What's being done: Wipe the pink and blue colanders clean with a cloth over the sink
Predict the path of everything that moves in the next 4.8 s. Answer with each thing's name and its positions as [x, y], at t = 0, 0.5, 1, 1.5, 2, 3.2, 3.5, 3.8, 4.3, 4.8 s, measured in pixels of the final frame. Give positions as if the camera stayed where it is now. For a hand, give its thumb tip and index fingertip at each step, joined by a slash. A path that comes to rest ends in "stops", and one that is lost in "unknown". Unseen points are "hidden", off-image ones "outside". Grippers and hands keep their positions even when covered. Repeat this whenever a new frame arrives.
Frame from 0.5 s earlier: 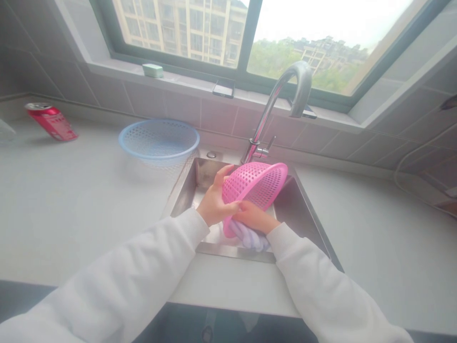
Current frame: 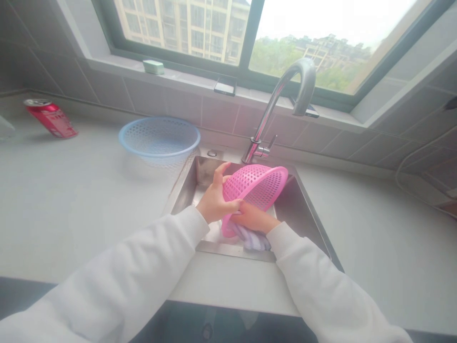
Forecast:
pink plastic colander: [254, 191] [249, 190] [244, 188] [241, 187] [246, 199] [254, 205] [253, 201] [250, 195] [251, 194] [252, 187]
white and lilac striped cloth: [252, 237] [253, 236] [253, 236] [254, 236] [245, 212] [256, 201] [247, 226] [255, 211] [251, 223] [245, 224]
right hand: [230, 216]/[223, 211] [230, 217]/[225, 216] [232, 220]/[227, 220] [234, 219]/[229, 220] [237, 193]/[234, 191] [256, 183]/[255, 177] [232, 207]/[226, 201] [250, 193]/[247, 187] [241, 205]/[235, 197] [235, 202]/[229, 197]

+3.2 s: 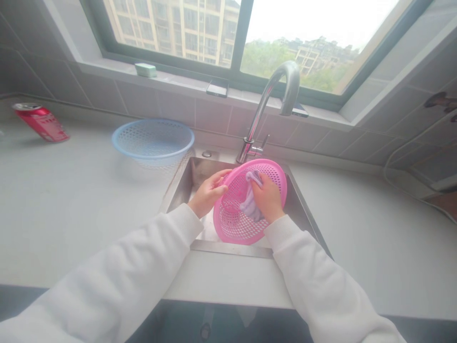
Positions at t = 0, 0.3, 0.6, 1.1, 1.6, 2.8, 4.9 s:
pink plastic colander: [248, 202] [246, 198] [243, 192] [244, 192] [245, 184] [252, 186] [247, 186]
white and lilac striped cloth: [251, 198] [241, 223] [250, 209] [246, 220] [240, 221] hidden [245, 210]
left hand: [231, 188]/[235, 172] [228, 184]/[229, 172] [226, 181]/[227, 168] [223, 177]/[223, 168] [225, 185]/[223, 165] [236, 207]/[239, 175] [231, 193]/[229, 167]
right hand: [250, 181]/[249, 175] [227, 205]/[221, 199] [244, 191]/[242, 186] [236, 203]/[230, 196] [230, 201]/[223, 195] unknown

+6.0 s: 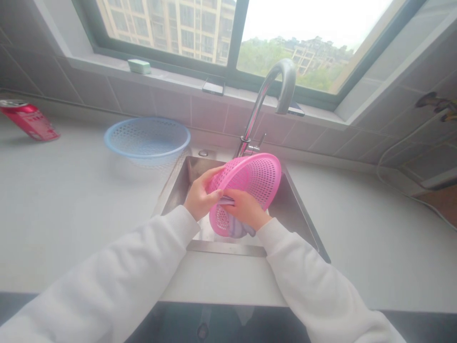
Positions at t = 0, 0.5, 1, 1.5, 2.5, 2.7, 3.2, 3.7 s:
pink plastic colander: [246, 189] [247, 194] [247, 200] [246, 193] [251, 204] [250, 197] [248, 192] [244, 192]
white and lilac striped cloth: [238, 224] [237, 220] [235, 205] [236, 209] [239, 205] [235, 225] [238, 229] [246, 220]
left hand: [225, 191]/[226, 169] [232, 200]/[234, 174] [232, 197]/[233, 174] [227, 190]/[228, 167] [235, 201]/[237, 177] [229, 193]/[231, 171] [228, 195]/[228, 171] [226, 193]/[224, 170]
right hand: [225, 203]/[218, 198] [227, 198]/[222, 193] [235, 187]/[232, 178] [234, 190]/[230, 180] [244, 184]/[242, 178] [224, 205]/[217, 203] [224, 204]/[218, 201] [243, 197]/[242, 195]

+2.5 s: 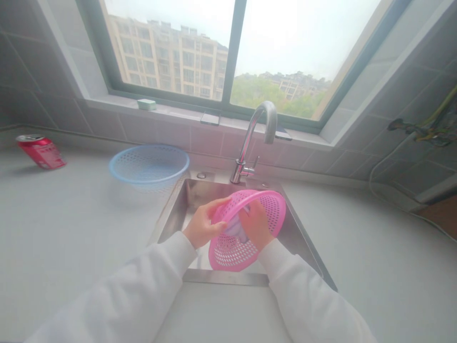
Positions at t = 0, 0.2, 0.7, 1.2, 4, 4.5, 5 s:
pink plastic colander: [247, 227] [246, 219] [245, 213] [241, 213] [254, 237] [263, 221] [227, 201]
white and lilac striped cloth: [236, 228] [233, 249] [235, 254] [244, 243] hidden [254, 239] [256, 224]
left hand: [231, 224]/[233, 200] [226, 216]/[227, 193] [224, 218]/[224, 193] [222, 216]/[221, 192] [222, 202]/[234, 224] [228, 229]/[233, 199] [207, 198]/[202, 181]
right hand: [240, 205]/[238, 199] [221, 228]/[214, 226] [221, 227]/[215, 224] [241, 218]/[239, 216] unknown

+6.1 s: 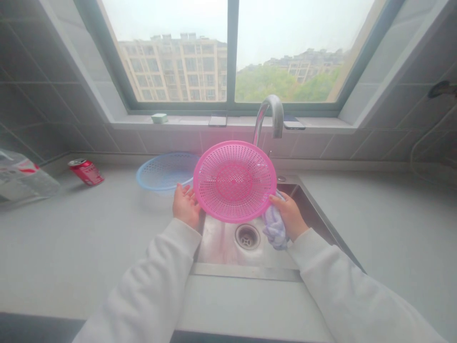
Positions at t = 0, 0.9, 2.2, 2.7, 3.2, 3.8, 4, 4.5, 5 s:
pink plastic colander: [235, 182] [236, 185] [171, 173] stops
blue plastic colander: [166, 172] [163, 152] [231, 168] [222, 169] [246, 209] [253, 206] [260, 218] [250, 207] [257, 211]
white and lilac striped cloth: [276, 226] [274, 226] [245, 215] [264, 213] [285, 210] [249, 211] [257, 198] [232, 220] [254, 212]
left hand: [179, 183]/[191, 184] [165, 181]/[162, 184] [201, 193]/[201, 180] [192, 191]/[195, 186] [226, 204]/[219, 211] [228, 203]/[226, 193] [236, 205]/[238, 192] [225, 201]/[227, 198] [244, 220]/[243, 192]
right hand: [266, 196]/[267, 192] [265, 195]/[266, 193] [238, 183]/[239, 184] unknown

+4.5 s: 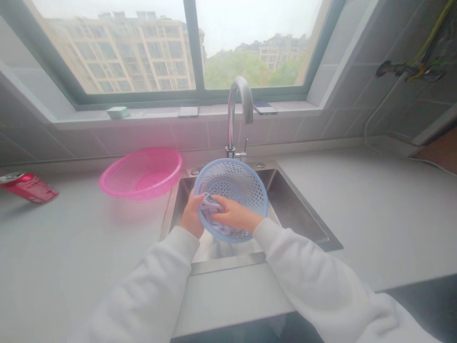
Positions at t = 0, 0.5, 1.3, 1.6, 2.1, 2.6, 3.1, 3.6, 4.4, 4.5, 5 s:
blue plastic colander: [231, 199] [239, 202] [232, 195] [233, 194] [233, 196] [232, 193] [229, 189] stops
white and lilac striped cloth: [215, 214] [236, 203] [231, 234] [232, 226] [232, 226] [232, 230] [230, 229] [232, 231] [227, 224] [228, 227] [230, 228]
left hand: [205, 196]/[207, 194] [227, 213]/[222, 185] [220, 206]/[214, 181] [220, 205]/[214, 180] [219, 203]/[213, 180] [215, 203]/[210, 179] [213, 202]/[206, 178] [212, 201]/[205, 178] [212, 199]/[204, 178] [211, 199]/[204, 178] [216, 204]/[210, 180]
right hand: [212, 218]/[204, 204] [234, 184]/[228, 185] [213, 214]/[211, 210] [214, 202]/[209, 197] [212, 207]/[207, 200] [210, 211]/[205, 203] [210, 214]/[205, 206] [210, 217]/[204, 211] [212, 208]/[206, 202] [211, 206]/[205, 201] [210, 210]/[207, 207]

